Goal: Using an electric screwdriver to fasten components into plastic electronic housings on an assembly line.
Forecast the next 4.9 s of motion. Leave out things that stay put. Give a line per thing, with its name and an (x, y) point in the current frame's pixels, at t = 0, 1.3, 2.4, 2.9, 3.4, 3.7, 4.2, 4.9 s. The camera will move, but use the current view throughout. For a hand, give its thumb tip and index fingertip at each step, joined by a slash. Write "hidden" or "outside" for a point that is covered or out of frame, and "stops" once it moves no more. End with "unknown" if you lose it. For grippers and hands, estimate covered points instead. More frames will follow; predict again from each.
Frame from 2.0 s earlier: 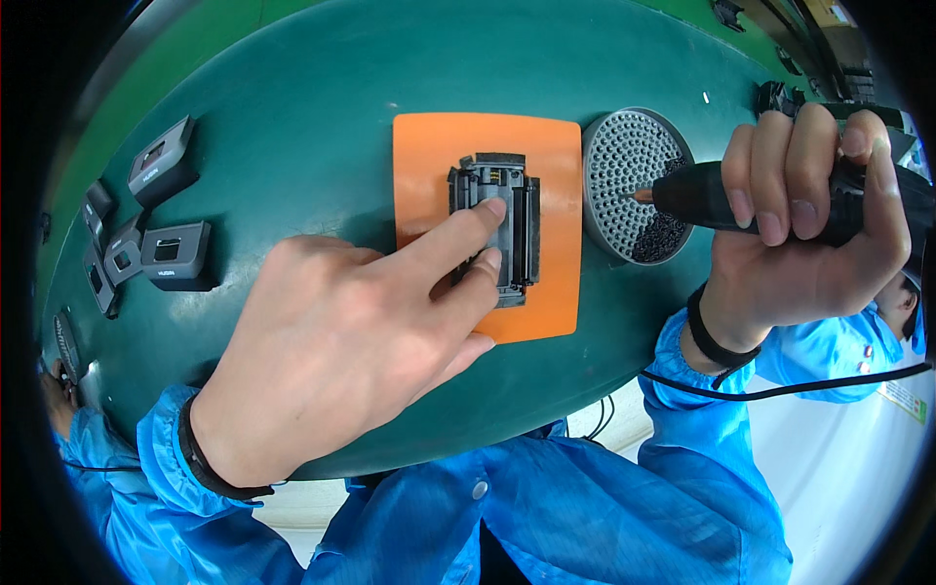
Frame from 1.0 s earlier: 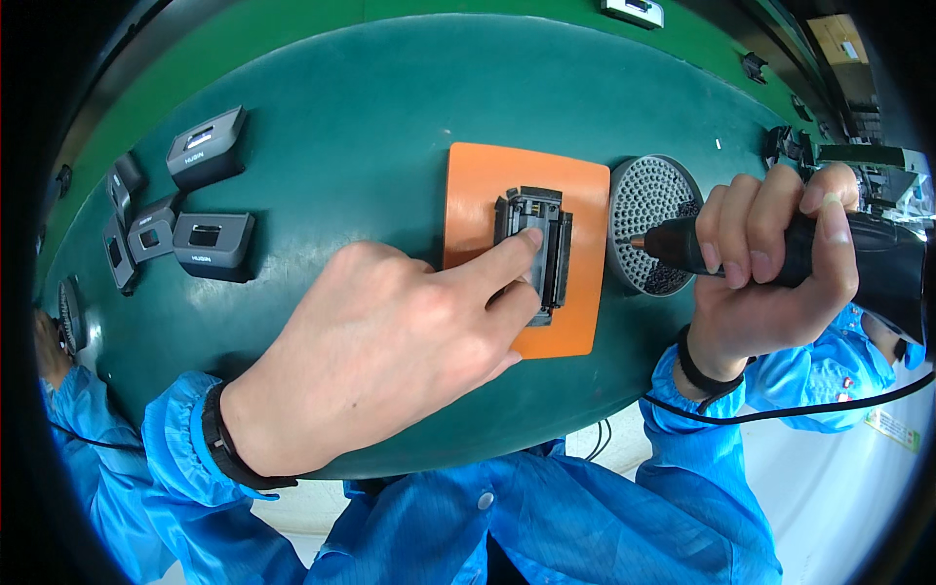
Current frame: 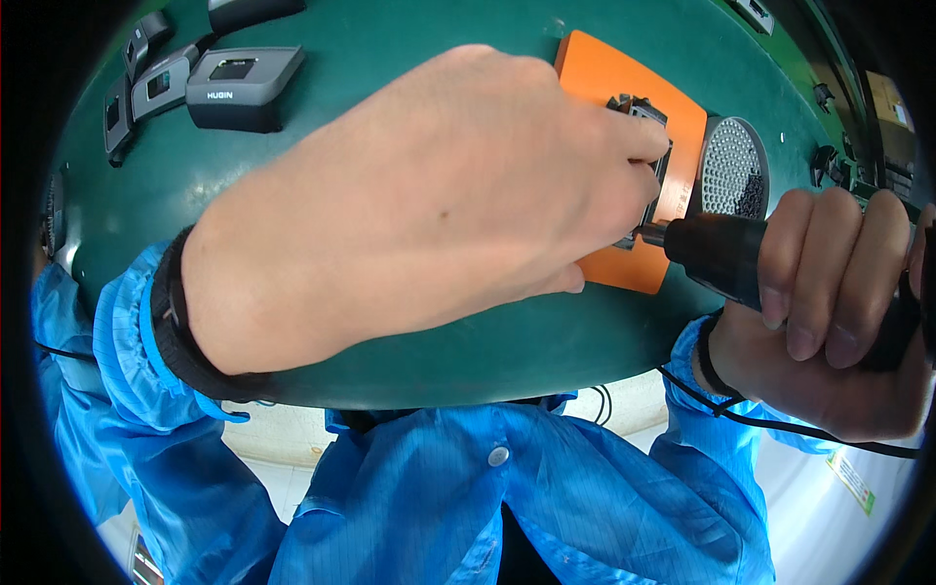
black electric screwdriver: (804, 275) (787, 262) (800, 261) (810, 389) (802, 371) (795, 320) (818, 412) (865, 254)
gray plastic housing: (641, 173) (641, 199) hidden hidden hidden hidden hidden hidden
gray plastic housing: (753, 13) (753, 13) (753, 13) (815, 70) (833, 72) (903, 239) (647, 172) (606, 171)
left hand: (585, 277)/(630, 183) (564, 240)/(599, 175) outside (767, 46)/(750, 11) (782, 69)/(793, 48) (748, 183)/(752, 139) (553, 173)/(581, 169) (544, 235)/(591, 192)

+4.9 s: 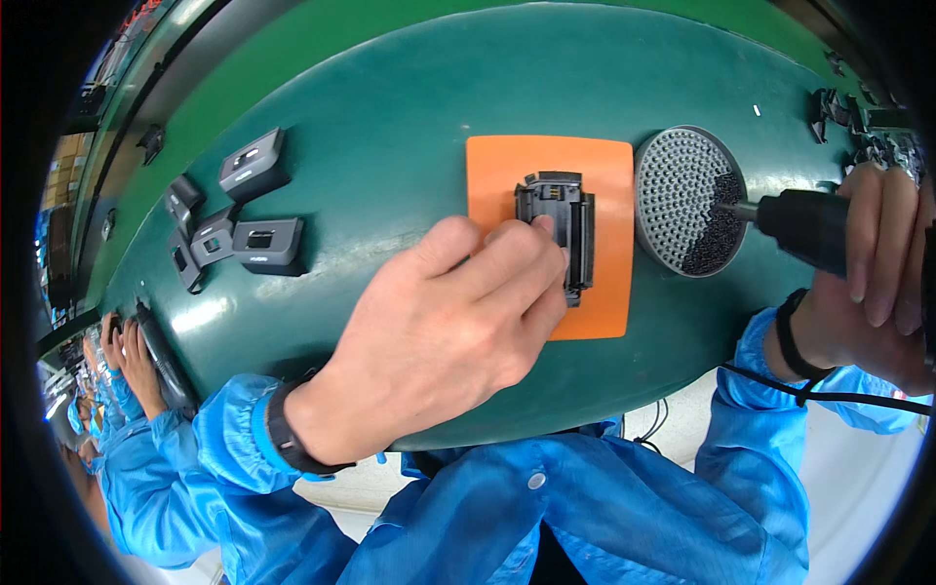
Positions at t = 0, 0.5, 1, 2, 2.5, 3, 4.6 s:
black electric screwdriver: (863, 237) (794, 182) (780, 170) hidden hidden hidden (785, 300)
gray plastic housing: (553, 240) (548, 246) (552, 243) (576, 229) (574, 225) (559, 232) (591, 242)
left hand: (508, 313)/(536, 267) (516, 365)/(524, 275) (499, 361)/(519, 272) (509, 309)/(519, 295) (508, 304)/(522, 288) (502, 336)/(519, 277) (542, 349)/(586, 267)

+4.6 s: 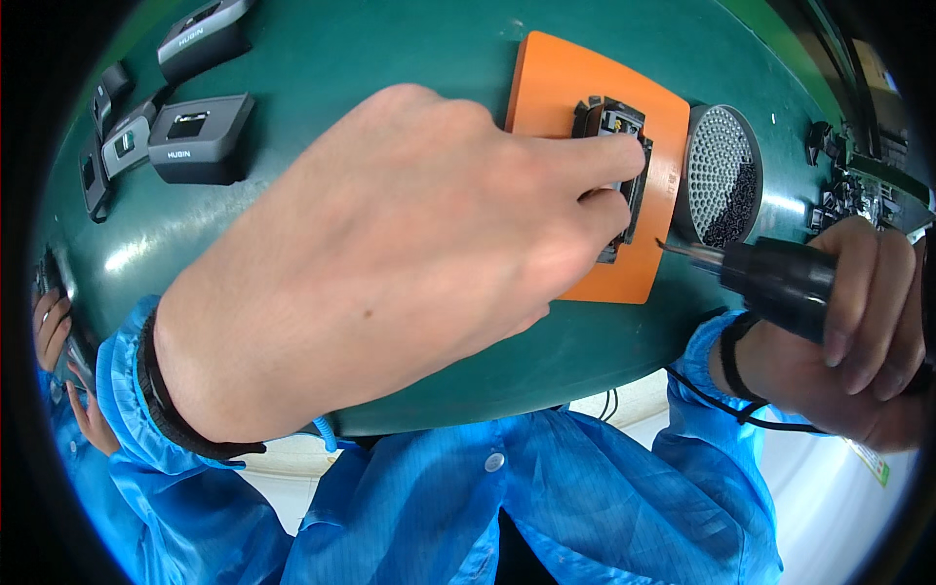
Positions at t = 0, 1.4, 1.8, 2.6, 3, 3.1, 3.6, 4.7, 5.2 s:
black electric screwdriver: (834, 298) (784, 311) (772, 299) (843, 250) (837, 245) (840, 243) (873, 257) (820, 105) (844, 142)
gray plastic housing: (613, 178) hidden (611, 160) (565, 179) (573, 182) (574, 181) (583, 175) (589, 158) (616, 156)
right hand: (910, 415)/(892, 398) (873, 450)/(875, 397) (885, 438)/(892, 380) unknown

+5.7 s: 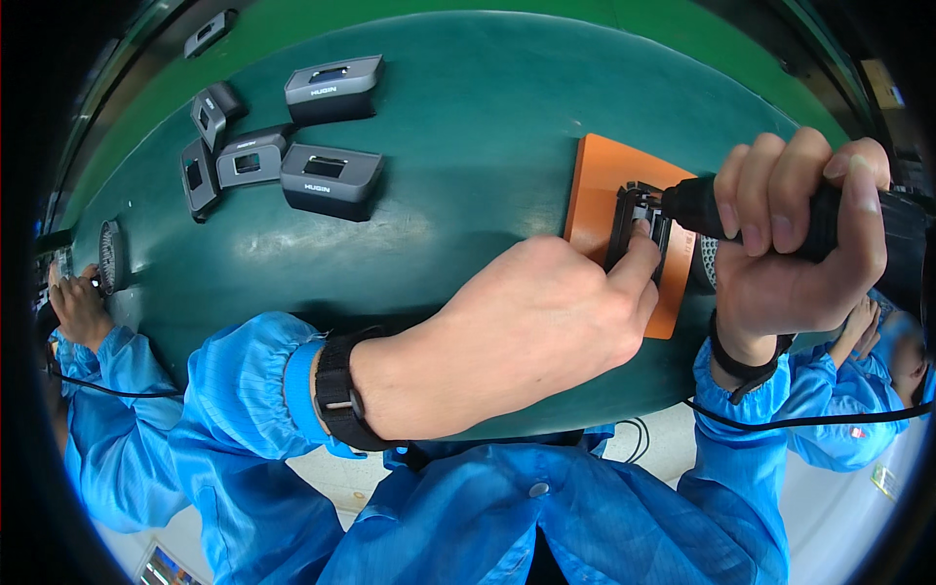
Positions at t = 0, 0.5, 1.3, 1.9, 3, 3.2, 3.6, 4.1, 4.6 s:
black electric screwdriver: (775, 216) (810, 229) (806, 262) (820, 264) hidden hidden (825, 237) (788, 223) (783, 215)
gray plastic housing: (641, 233) (654, 226) (636, 236) (639, 233) (656, 208) (677, 228) (643, 235) stops
left hand: (580, 297)/(603, 270) (625, 304)/(617, 254) (621, 303)/(608, 263) (622, 292)/(614, 258) (652, 298)/(619, 260) (650, 334)/(620, 275) (593, 335)/(602, 268) (591, 297)/(606, 259) (578, 331)/(602, 270)
right hand: (863, 191)/(831, 172) (910, 241)/(879, 232) (889, 217)/(872, 214) (908, 240)/(892, 231) unknown

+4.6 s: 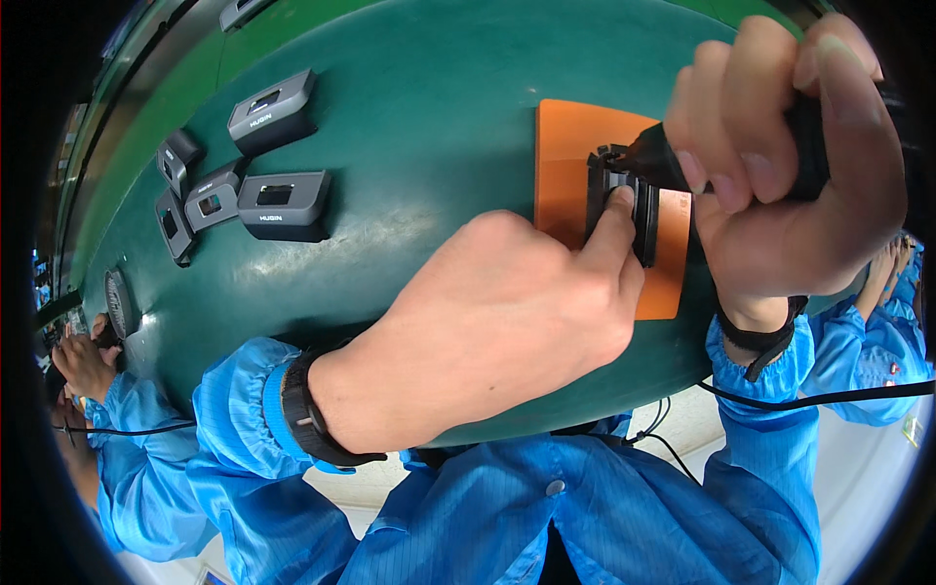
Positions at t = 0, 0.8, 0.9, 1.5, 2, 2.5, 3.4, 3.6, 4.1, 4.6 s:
black electric screwdriver: (760, 154) (818, 180) (819, 182) (820, 185) (831, 182) (834, 203) (820, 274) (790, 278) (765, 277) (740, 302)
gray plastic housing: (622, 208) (614, 210) (615, 211) (623, 206) (625, 207) (634, 215) (617, 245) (603, 264) (609, 262) (600, 270)
left hand: (565, 322)/(576, 254) (536, 335)/(582, 231) (536, 334)/(581, 229) (551, 329)/(586, 227) (543, 329)/(592, 226) (554, 337)/(595, 234) (577, 323)/(621, 225) (591, 320)/(623, 227) (594, 303)/(629, 226) (598, 301)/(631, 230)
right hand: (864, 83)/(808, 97) (900, 160)/(868, 142) (899, 160)/(866, 142) (897, 163)/(865, 148) (897, 154)/(872, 142) (907, 181)/(887, 173) unknown

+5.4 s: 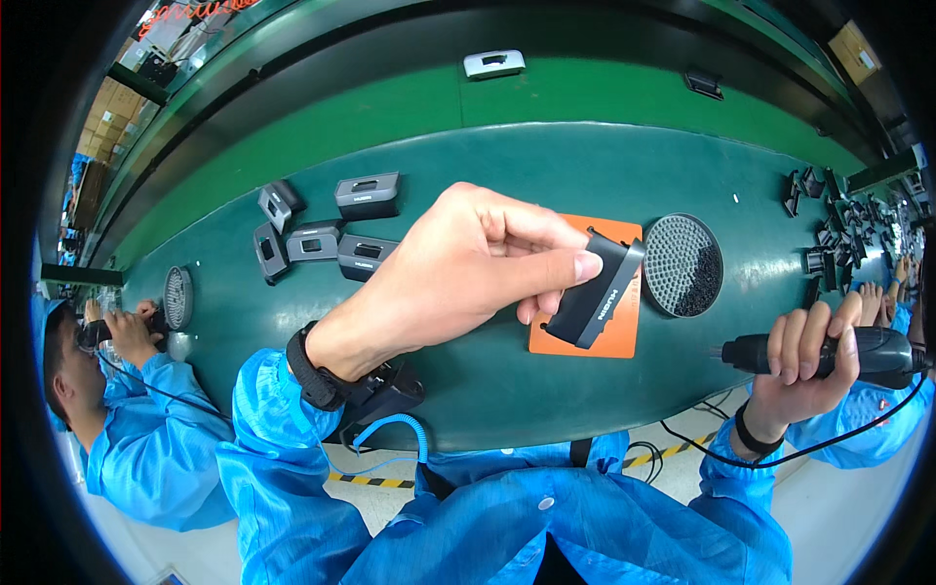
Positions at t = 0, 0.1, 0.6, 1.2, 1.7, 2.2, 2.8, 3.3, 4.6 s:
black electric screwdriver: (812, 354) (810, 357) (803, 394) (811, 406) (813, 388) (824, 336) (746, 260) (733, 263) (703, 225)
gray plastic housing: (597, 290) (588, 270) (432, 76) hidden hidden (508, 88) hidden hidden hidden
gray plastic housing: (494, 64) (494, 64) (494, 64) (593, 53) (626, 115) (610, 290) (590, 301) (600, 299) (631, 282)
left hand: (588, 267)/(593, 272) (577, 238)/(580, 244) (431, 89)/(427, 76) (577, 83)/(573, 55) (569, 129)/(572, 104) (564, 304)/(587, 290) (575, 370)/(594, 303) (570, 368)/(590, 308) (567, 338)/(582, 319)
right hand: (853, 328)/(837, 334) (842, 332)/(825, 339) (809, 373)/(799, 374) (828, 373)/(819, 382) (848, 365)/(833, 364) (892, 322)/(878, 309) (808, 224)/(771, 224) (789, 221)/(753, 221) (759, 189)/(719, 188)

